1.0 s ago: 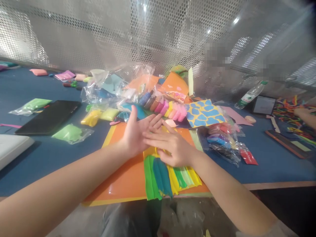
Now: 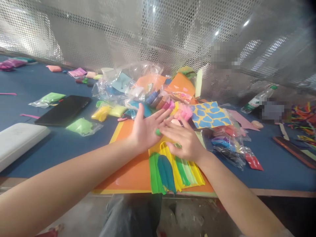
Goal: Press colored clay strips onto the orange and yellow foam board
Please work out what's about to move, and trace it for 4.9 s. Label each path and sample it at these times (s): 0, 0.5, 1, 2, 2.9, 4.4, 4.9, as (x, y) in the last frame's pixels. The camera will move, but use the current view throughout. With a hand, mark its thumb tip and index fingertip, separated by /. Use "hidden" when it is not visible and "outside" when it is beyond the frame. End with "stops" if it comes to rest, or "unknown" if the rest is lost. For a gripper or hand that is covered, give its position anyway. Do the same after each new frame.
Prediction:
small green clay ball: (158, 132) (158, 134) (157, 135) (157, 137) (156, 137) (174, 129) (176, 127)
left hand: (144, 103)/(165, 110) (144, 104)/(164, 111) (145, 104)/(166, 110) (146, 104)/(165, 108) (148, 106)/(168, 108) (174, 133)/(177, 127) (176, 131)/(180, 124)
right hand: (164, 144)/(154, 133) (162, 145)/(154, 133) (163, 143)/(155, 135) (162, 143)/(153, 136) (159, 143)/(153, 133) (177, 123)/(174, 123) (175, 122)/(171, 127)

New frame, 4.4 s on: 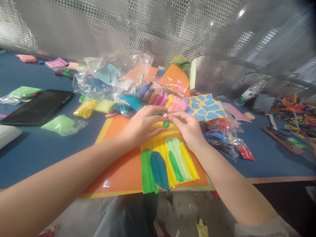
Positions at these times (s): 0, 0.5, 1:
left hand: (166, 129)/(169, 121) (168, 126)/(172, 118) (167, 122)/(170, 115)

